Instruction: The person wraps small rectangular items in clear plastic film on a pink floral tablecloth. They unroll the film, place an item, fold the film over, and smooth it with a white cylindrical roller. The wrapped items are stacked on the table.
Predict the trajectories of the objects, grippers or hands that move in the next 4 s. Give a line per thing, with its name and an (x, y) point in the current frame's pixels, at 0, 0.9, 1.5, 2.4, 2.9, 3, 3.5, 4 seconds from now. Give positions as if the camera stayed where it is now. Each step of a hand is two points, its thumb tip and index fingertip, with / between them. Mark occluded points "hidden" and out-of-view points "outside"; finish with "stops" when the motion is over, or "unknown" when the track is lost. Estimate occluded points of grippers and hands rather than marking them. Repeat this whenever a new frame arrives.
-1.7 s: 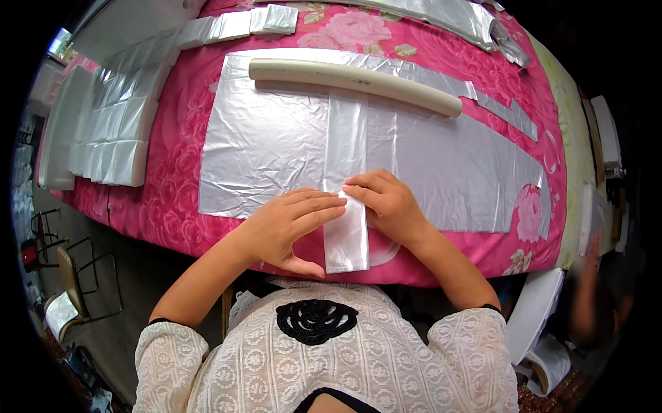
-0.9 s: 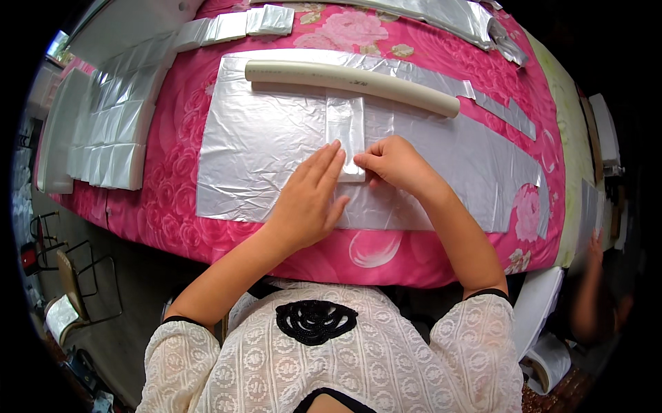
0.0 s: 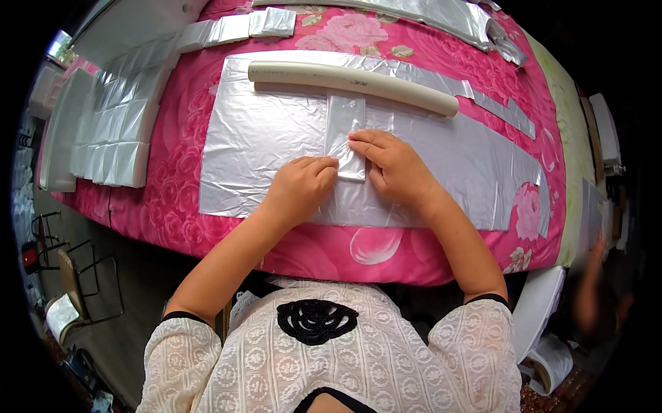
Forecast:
white cylindrical roller: (355, 82) (355, 82) (355, 82) (355, 82) (355, 82) (355, 82) (355, 82) (365, 102)
folded clear plastic bag: (345, 141) (334, 167) (345, 167) (288, 213) (257, 239) (259, 159) (318, 26) (319, 24)
left hand: (330, 183)/(330, 177) (322, 181)/(299, 143) (365, 202)/(339, 142) (257, 276)/(266, 280) (250, 265)/(248, 254) (248, 262)/(242, 247) (255, 268)/(255, 252) (280, 250)/(286, 234)
right hand: (365, 167)/(353, 145) (354, 168)/(363, 183) (353, 166)/(363, 182) (243, 247)/(242, 205) (268, 225)/(267, 217) (278, 153)/(279, 146) (324, 31)/(339, 28) (409, 139)/(416, 110)

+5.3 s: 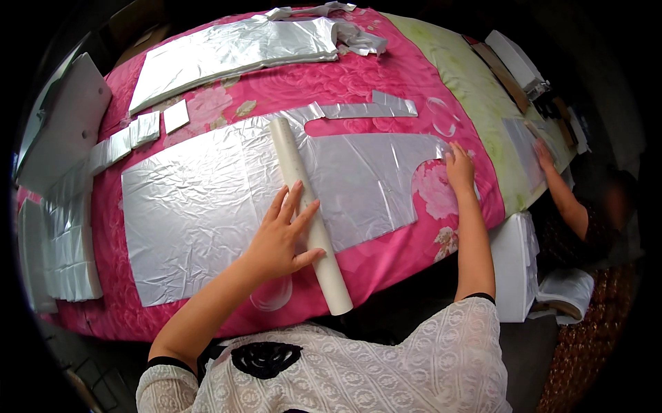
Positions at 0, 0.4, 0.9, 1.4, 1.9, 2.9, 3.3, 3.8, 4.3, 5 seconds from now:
white cylindrical roller: hidden hidden (308, 206) (309, 212) (313, 211) (303, 202) (303, 202) (303, 202) (305, 211) (148, 257)
clear plastic bag: (264, 191) (264, 190) (271, 197) (258, 207) (257, 205) (254, 195) (250, 191) (238, 195) (220, 209) (147, 229)
right hand: (448, 151)/(449, 145) (449, 153)/(454, 149) (307, 263)/(296, 239) (329, 293)/(349, 284) (334, 289)/(353, 285) (367, 74)/(357, 75) (382, 24)/(366, 21) (140, 274)/(128, 231) (321, 238)/(307, 203) (168, 281)/(151, 259)

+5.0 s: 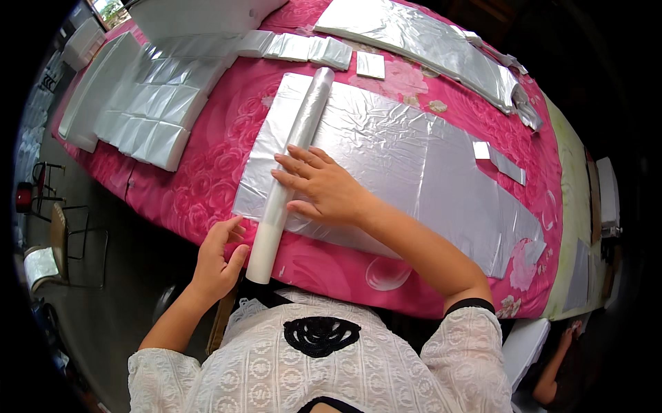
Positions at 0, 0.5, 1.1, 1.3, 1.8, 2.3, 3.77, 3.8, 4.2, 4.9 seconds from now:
white cylindrical roller: (290, 170) (267, 175) (306, 178) (303, 209) (289, 239) (307, 255) (437, 163) (450, 162) (376, 216) (390, 128)
clear plastic bag: (299, 142) (282, 133) (325, 134) (318, 185) (319, 209) (405, 177) (371, 197) (371, 197) (368, 196) (370, 204)
left hand: (246, 248)/(240, 217) (242, 274)/(259, 243) (280, 237)/(289, 241) (266, 251)/(277, 265) (251, 280)/(277, 294) (233, 317)/(247, 318) (357, 306)/(373, 255) (354, 305)/(373, 254) (355, 307)/(375, 262) (342, 291)/(349, 282)
right hand: (286, 205)/(279, 172) (260, 146)/(288, 125) (281, 173)/(295, 162) (321, 149)/(327, 144) (360, 155)/(361, 162) (456, 131)/(456, 138) (447, 181)/(454, 164) (452, 179)/(460, 164) (396, 226)/(396, 200) (385, 233)/(367, 217)

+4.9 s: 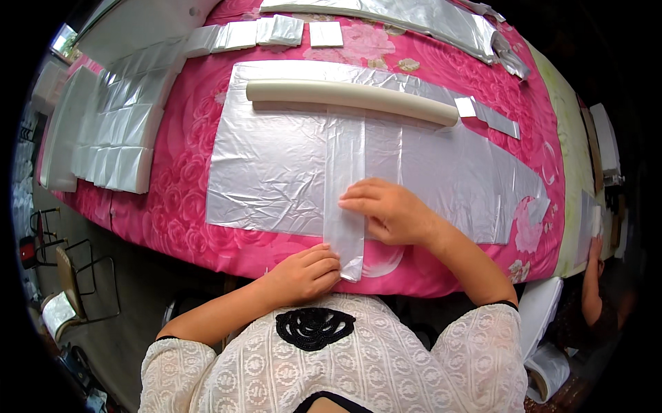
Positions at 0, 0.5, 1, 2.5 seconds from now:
clear plastic bag: (344, 186) (344, 193) (344, 151) (349, 179)
left hand: (334, 281)/(339, 272) (323, 256)/(338, 208) (330, 184)/(322, 151) (330, 211)/(332, 178)
right hand: (369, 214)/(346, 201) (357, 213)/(346, 200) (358, 171)/(362, 182) (368, 197)/(363, 193)

